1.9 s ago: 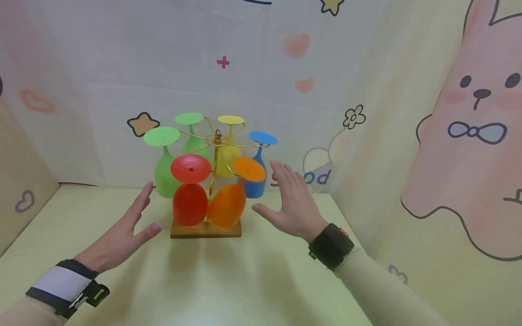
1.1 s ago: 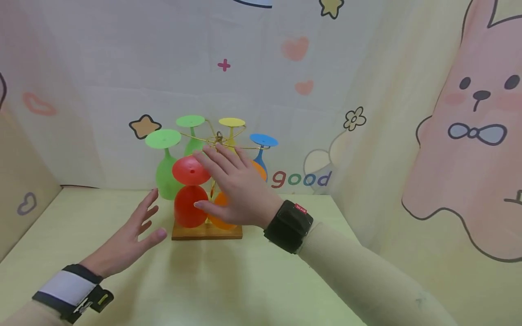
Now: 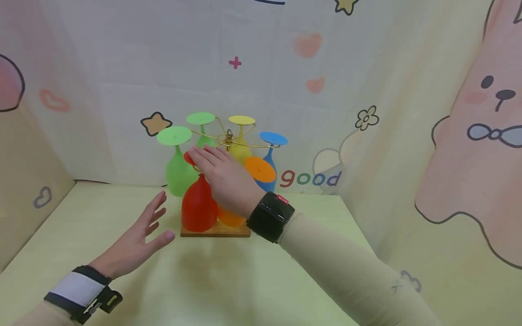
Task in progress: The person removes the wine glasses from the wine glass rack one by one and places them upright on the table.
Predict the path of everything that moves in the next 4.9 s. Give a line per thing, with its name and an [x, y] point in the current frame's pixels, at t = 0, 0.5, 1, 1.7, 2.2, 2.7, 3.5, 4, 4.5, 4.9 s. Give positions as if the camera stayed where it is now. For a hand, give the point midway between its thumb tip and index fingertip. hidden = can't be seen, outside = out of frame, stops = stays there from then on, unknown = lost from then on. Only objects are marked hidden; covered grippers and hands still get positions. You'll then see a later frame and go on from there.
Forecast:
red plastic wine glass: [200, 195] [203, 191] [202, 185] [208, 200] [191, 229] [166, 273] [183, 248] [186, 245] [186, 243] [177, 234]
left hand: [180, 209] [189, 206] [184, 208] [170, 208] [159, 206] [149, 202] [193, 239] [199, 248] [190, 251] [182, 245]
right hand: [207, 165] [208, 163] [212, 154] [218, 172] [199, 204] [206, 229] [204, 254] [204, 250] [203, 250] [213, 250]

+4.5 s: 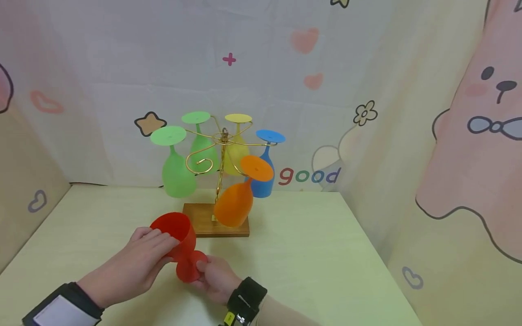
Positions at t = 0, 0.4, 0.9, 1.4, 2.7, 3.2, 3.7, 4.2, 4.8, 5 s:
red plastic wine glass: [181, 245] [171, 236] [152, 231] [93, 218] [84, 220] [88, 214] stops
left hand: [187, 253] [178, 247] [159, 236] [107, 219] [102, 216] [151, 188] [209, 185] [216, 172] stops
right hand: [201, 251] [210, 251] [252, 240] [265, 234] [270, 226] [277, 197] [270, 182] [258, 176] stops

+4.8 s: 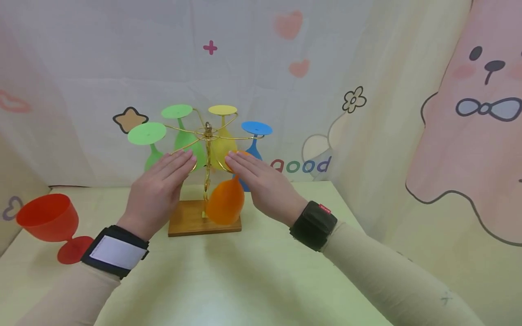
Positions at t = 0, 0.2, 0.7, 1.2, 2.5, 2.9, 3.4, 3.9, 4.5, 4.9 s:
orange plastic wine glass: [228, 193] [225, 193] [224, 199] [221, 188] [256, 204] [252, 238] [245, 242] [249, 229] stops
left hand: [199, 167] [199, 167] [200, 167] [200, 167] [200, 167] [200, 167] [200, 166] [203, 171] [234, 219] [244, 241]
right hand: [244, 170] [243, 171] [233, 173] [229, 157] [269, 167] [272, 202] [265, 224] [260, 229] [253, 229] [251, 229]

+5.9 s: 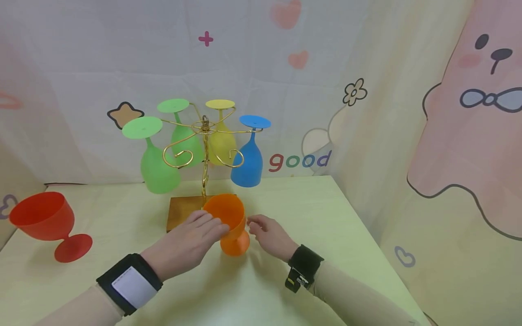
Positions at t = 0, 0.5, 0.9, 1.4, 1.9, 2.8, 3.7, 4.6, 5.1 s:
orange plastic wine glass: [229, 224] [206, 226] [167, 223] [115, 200] [117, 197] [117, 199] [119, 194] stops
left hand: [228, 230] [203, 230] [169, 230] [126, 205] [128, 196] [131, 199] [152, 161] [204, 162] [203, 160]
right hand: [252, 219] [263, 204] [268, 203] [271, 207] [276, 208] unknown

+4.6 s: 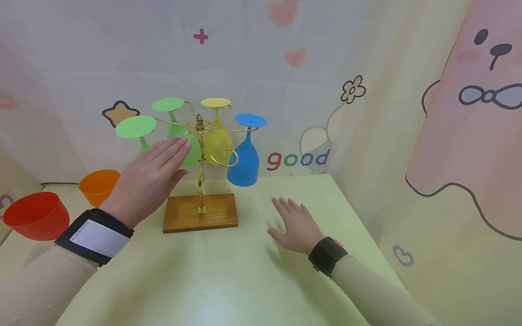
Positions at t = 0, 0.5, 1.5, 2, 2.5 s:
right hand: [273, 210] [270, 159] [250, 130] stops

